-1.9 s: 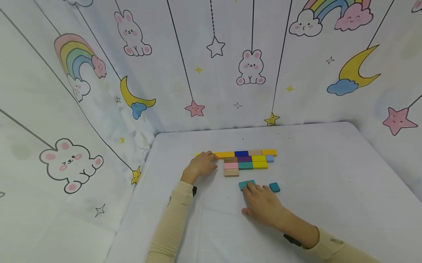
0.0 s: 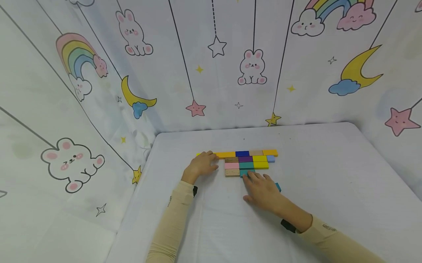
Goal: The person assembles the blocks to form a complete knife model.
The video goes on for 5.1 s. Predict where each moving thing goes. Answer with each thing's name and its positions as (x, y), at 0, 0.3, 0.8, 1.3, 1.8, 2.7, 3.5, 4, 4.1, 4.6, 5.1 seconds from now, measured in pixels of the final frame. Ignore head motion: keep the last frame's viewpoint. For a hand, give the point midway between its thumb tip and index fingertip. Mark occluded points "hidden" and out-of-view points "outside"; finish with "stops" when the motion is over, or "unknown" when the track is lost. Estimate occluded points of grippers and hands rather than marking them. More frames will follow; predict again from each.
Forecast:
small blue-teal square block: (277, 187) (277, 187) (277, 187) hidden hidden (275, 187) (271, 186) (267, 181) (266, 179) (263, 177) (260, 173)
right hand: (245, 189) (245, 188) (245, 187) (245, 182) (256, 185) (275, 199) (273, 198) (268, 193) (268, 192) (264, 189) (261, 185)

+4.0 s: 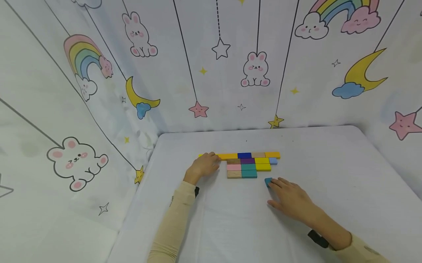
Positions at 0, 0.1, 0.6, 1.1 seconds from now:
small blue-teal square block: (270, 183) (269, 181) (265, 179) (262, 175)
right hand: (271, 195) (270, 194) (266, 191) (263, 187)

